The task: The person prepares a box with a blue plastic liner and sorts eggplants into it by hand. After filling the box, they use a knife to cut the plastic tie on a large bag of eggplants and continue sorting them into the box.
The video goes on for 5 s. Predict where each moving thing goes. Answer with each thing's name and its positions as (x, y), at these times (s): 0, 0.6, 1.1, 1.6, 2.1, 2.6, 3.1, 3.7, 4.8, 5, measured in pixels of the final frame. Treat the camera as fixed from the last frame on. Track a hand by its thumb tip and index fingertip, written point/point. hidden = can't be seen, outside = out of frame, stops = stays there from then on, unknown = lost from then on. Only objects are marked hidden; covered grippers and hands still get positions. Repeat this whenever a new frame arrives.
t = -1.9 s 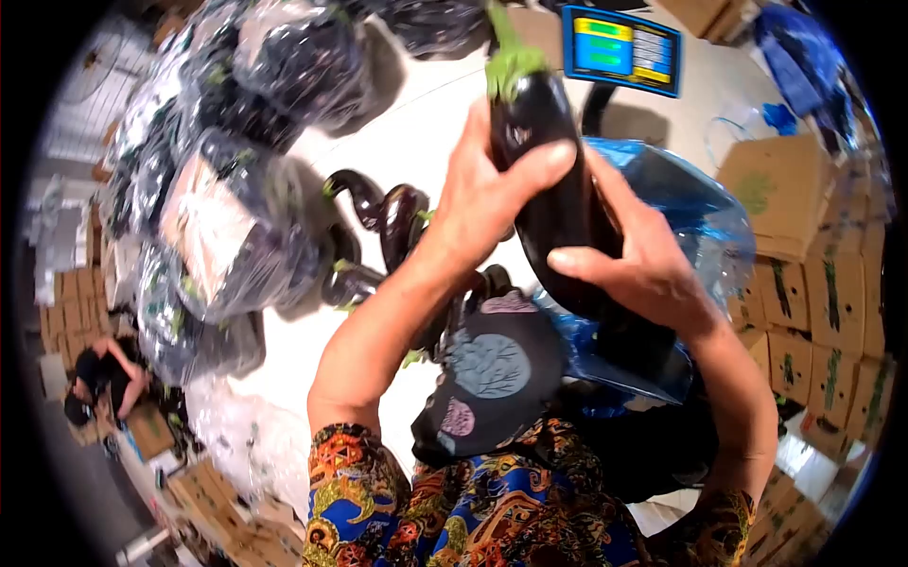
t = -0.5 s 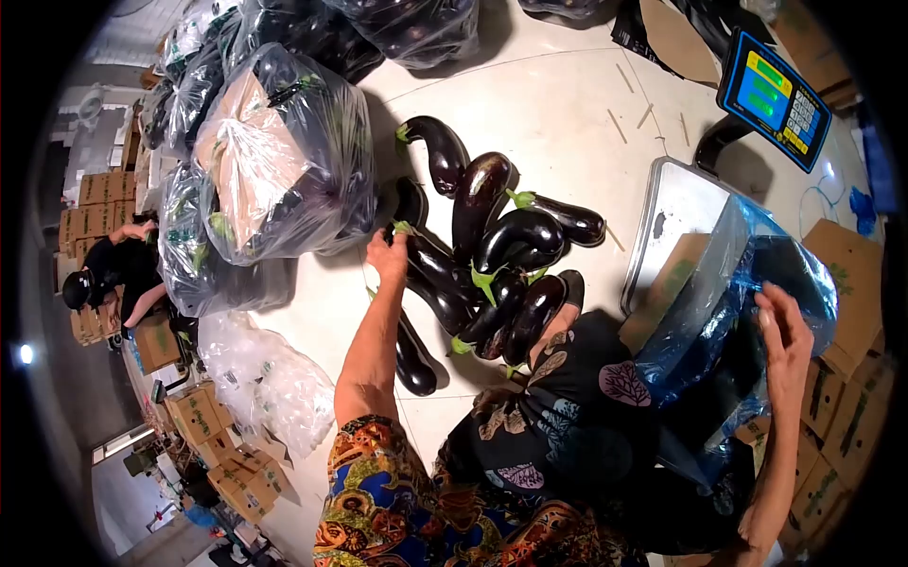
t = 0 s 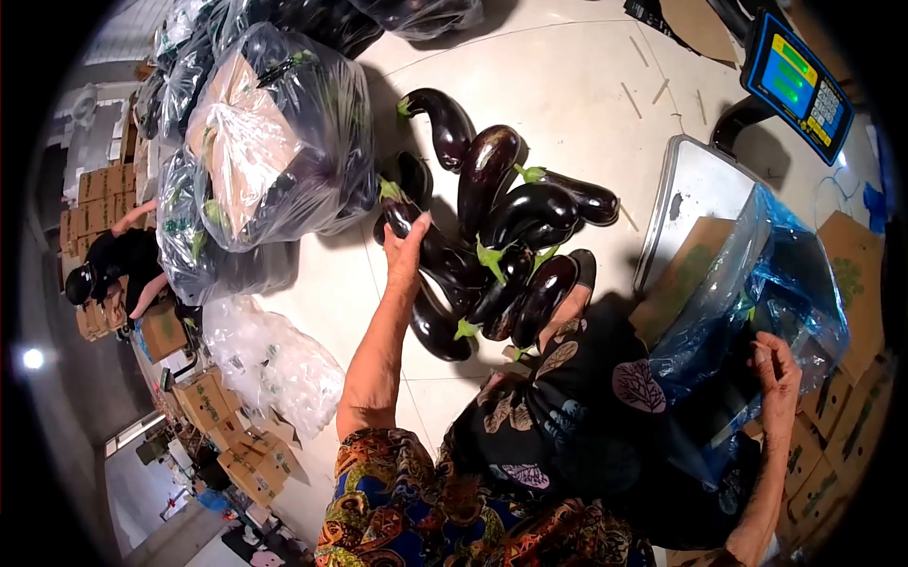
dark purple eggplant: (428, 247) (433, 295) (378, 233) stops
small curved eggplant: (413, 177) (413, 177) (418, 184) (429, 176) (436, 178) (421, 182) stops
large scarred eggplant: (485, 176) (485, 176) (485, 176) (485, 176) (485, 176) (494, 171) (453, 184) (772, 255) (790, 473) (821, 477)
cardboard box with blue liner: (738, 326) (740, 325) (741, 324) (741, 323) (742, 326) (742, 330) (745, 327) (765, 370) stops
left hand: (426, 216)/(411, 213) (441, 265)/(422, 246) (418, 225)/(392, 198) (446, 220)/(430, 199) (450, 194)/(424, 168) (501, 189)/(465, 161) (423, 174)/(476, 174) (763, 282)/(729, 204) (806, 385)/(786, 391) (818, 418)/(828, 387)
right hand: (759, 350)/(756, 339) (731, 371)/(729, 359) (732, 373)/(732, 355) (728, 366)/(728, 348) (726, 376)/(727, 363) (727, 377)/(724, 362) (725, 374)/(722, 360) (828, 379)/(811, 346) (787, 511)/(798, 420) (815, 501)/(803, 431)

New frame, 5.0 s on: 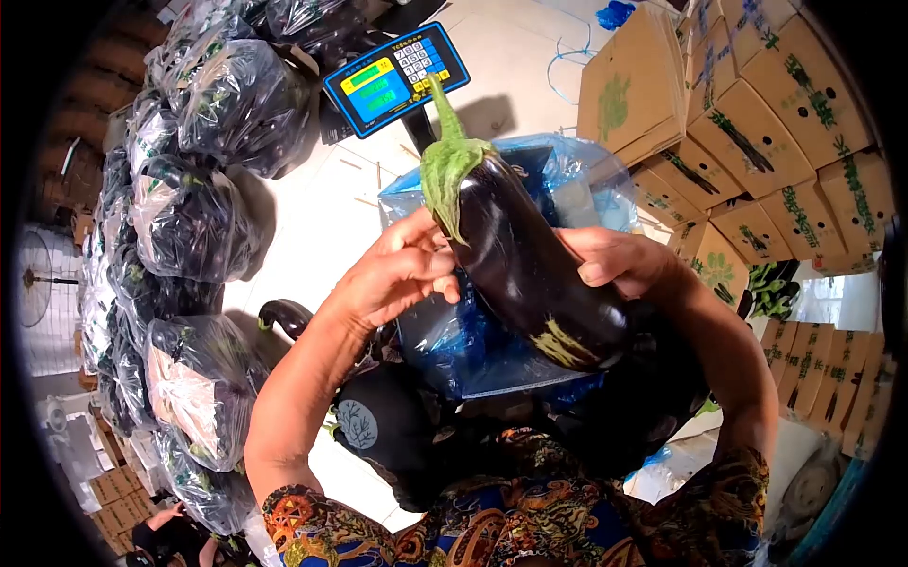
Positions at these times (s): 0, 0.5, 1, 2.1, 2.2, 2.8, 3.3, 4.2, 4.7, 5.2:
large scarred eggplant: (532, 262) (513, 284) (393, 272) (281, 349) (281, 349) (281, 349) (281, 349) (281, 349) hidden hidden
streaked purple eggplant: (367, 276) (367, 276) (367, 276) (367, 276) (371, 273) (305, 291) (310, 314) (313, 326) hidden hidden
cardboard box with blue liner: (504, 269) (504, 269) (504, 269) (536, 262) (531, 264) (508, 261) (526, 257) (492, 238) (498, 265) (498, 265)
left hand: (448, 256)/(475, 222) (477, 276)/(481, 241) (359, 243)/(378, 201) (364, 304)/(339, 279) (382, 288)/(364, 259) (276, 290)/(311, 273) (322, 312)/(303, 311) (188, 396)/(182, 400) (193, 392)/(193, 390) (278, 314)/(279, 316)
right hand: (588, 274)/(510, 265) (545, 270)/(500, 291) (436, 258)/(420, 259) (538, 298)/(532, 297) (537, 303)/(531, 301) (503, 301)/(497, 299) (530, 305)/(526, 304) (506, 303)/(509, 292) (641, 189)/(628, 188) (603, 256)/(604, 250)

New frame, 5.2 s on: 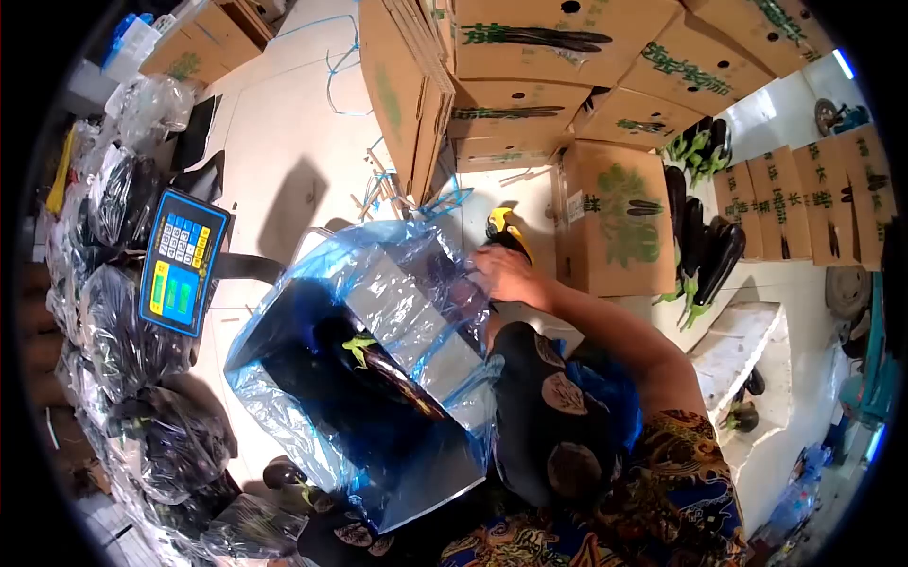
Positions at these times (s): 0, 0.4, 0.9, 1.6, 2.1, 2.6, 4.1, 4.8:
knife: hidden hidden hidden (386, 214) (398, 211) (387, 220) outside outside
large clear bag of eggplants: (255, 529) (255, 529) (255, 529) (255, 529) (255, 529) (255, 529) (274, 556) (272, 559)
cardboard box with blue liner: (366, 371) (362, 380) (252, 508) stops
left hand: (264, 490)/(267, 488) (246, 471)/(254, 468) (308, 377)/(319, 371) (315, 412)/(324, 405) (318, 425)/(325, 418) (314, 427)/(319, 420) outside outside
right hand: (472, 275)/(470, 265) (369, 265)/(369, 257) (412, 269)/(413, 264) (394, 292)/(395, 288) (405, 225)/(415, 212) (420, 240)/(431, 240) (240, 554)/(243, 545) outside

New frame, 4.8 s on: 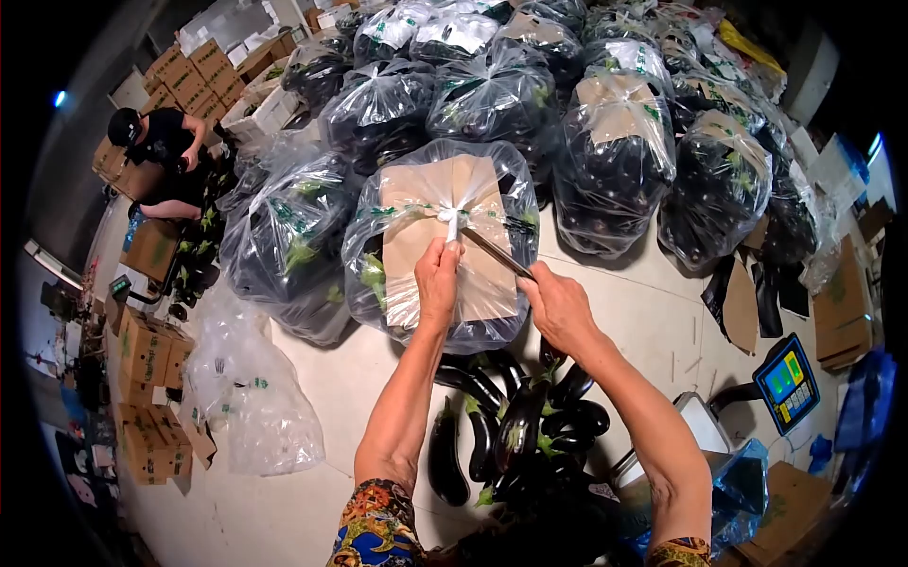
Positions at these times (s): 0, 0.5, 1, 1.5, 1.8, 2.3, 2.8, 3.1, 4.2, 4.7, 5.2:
knife: (504, 258) (463, 228) (462, 231) (479, 256) (524, 261) (467, 245) (461, 234) (793, 358) hidden hidden hidden
large clear bag of eggplants: (443, 245) (438, 243) (441, 242) (440, 247) (442, 240) (442, 244) (440, 244) (449, 245) (499, 296) (500, 306) (455, 281)
cardboard box with blue liner: (717, 503) (717, 503) (717, 503) (717, 503) (717, 503) (717, 503) (717, 503) (717, 503) (717, 503) (717, 503) (697, 526)
left hand: (453, 244)/(460, 255) (450, 244)/(456, 257) (447, 243)/(455, 255) (453, 273)/(456, 279) (427, 211)/(421, 195) (425, 239)/(422, 237) (405, 230)/(410, 232) (417, 240)/(414, 229) (493, 421)/(484, 416) (577, 433)/(574, 427) (507, 390)/(513, 376)
right hand: (524, 284)/(537, 284) (484, 249)/(498, 245) (485, 255)/(499, 251) (506, 283)/(517, 281) (535, 293)/(548, 297) (481, 277)/(495, 283) (479, 273)/(488, 280) (777, 400)/(765, 407) (717, 533)/(707, 532) (776, 536)/(771, 531) outside

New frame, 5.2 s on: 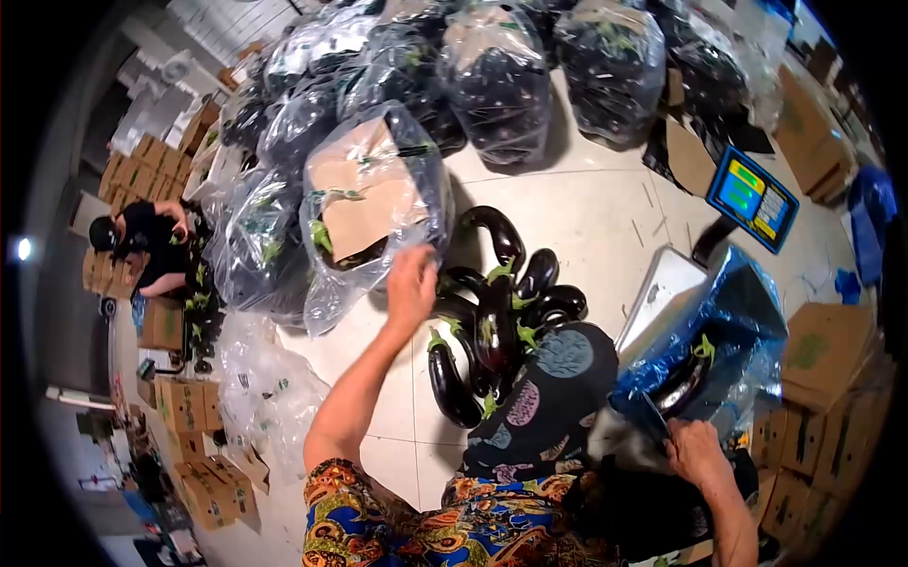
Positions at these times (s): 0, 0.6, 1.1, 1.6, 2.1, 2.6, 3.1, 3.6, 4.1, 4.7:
brown cardboard sheet: (362, 191) (372, 181) (520, 129) (693, 95) (663, 123) (680, 175) stops
cardboard box with blue liner: (698, 354) (692, 356) (716, 359) (715, 364) (706, 363) (697, 363) (716, 366) (714, 351) (692, 346) (689, 342)
left hand: (431, 267)/(430, 253) (356, 209)/(338, 214) (540, 209)/(542, 198) (671, 126)/(671, 132) (672, 159)/(664, 159) (813, 320)/(824, 287) (823, 456)/(848, 431) (733, 458)/(766, 443) (432, 233)/(426, 211) (394, 219)/(355, 205)
right hand: (670, 446)/(672, 436) (660, 463)/(661, 450) (652, 453)/(654, 448) (654, 458)/(657, 437) (643, 459)/(648, 433) (646, 450)/(651, 432) (660, 444)/(664, 427) (648, 441)/(654, 416) (650, 426)/(650, 412) (644, 425)/(650, 416)

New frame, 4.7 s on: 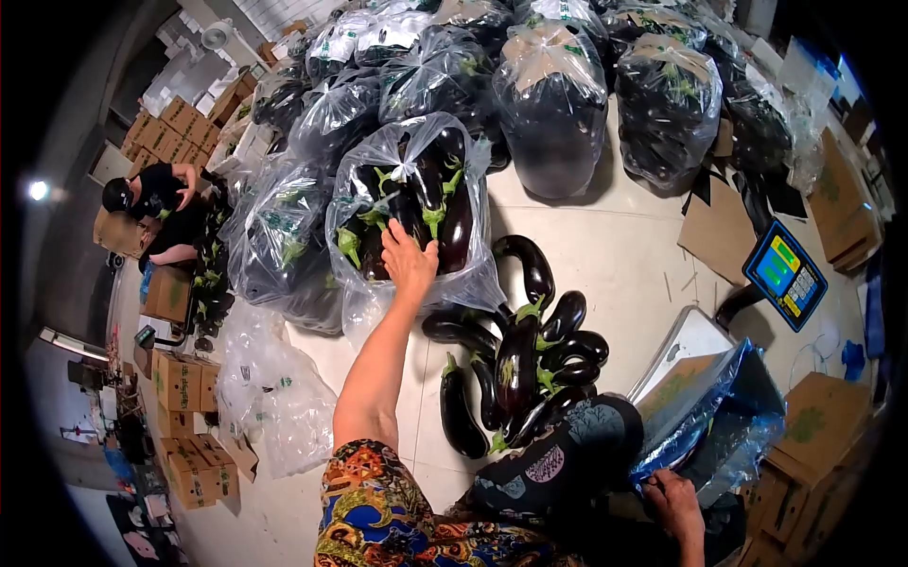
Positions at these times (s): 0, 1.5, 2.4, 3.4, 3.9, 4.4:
long dark eggplant: (404, 220) (719, 492) (667, 421) hidden hidden hidden
long reddish-purple eggplant: (454, 227) hidden hidden (451, 222) (443, 222) (409, 266)
cardboard box with blue liner: (705, 422) (725, 456) (702, 442) (695, 428) stops
left hand: (430, 244)/(390, 223) (693, 497)/(722, 469) (650, 487)/(673, 472) (462, 240)/(439, 241) (460, 250)/(423, 233) (352, 278)/(376, 265)
right hand: (648, 491)/(654, 482) (744, 462)/(732, 453) (661, 416)/(678, 418) (685, 435)/(686, 431) (680, 439)/(684, 434) (690, 444)/(696, 438)

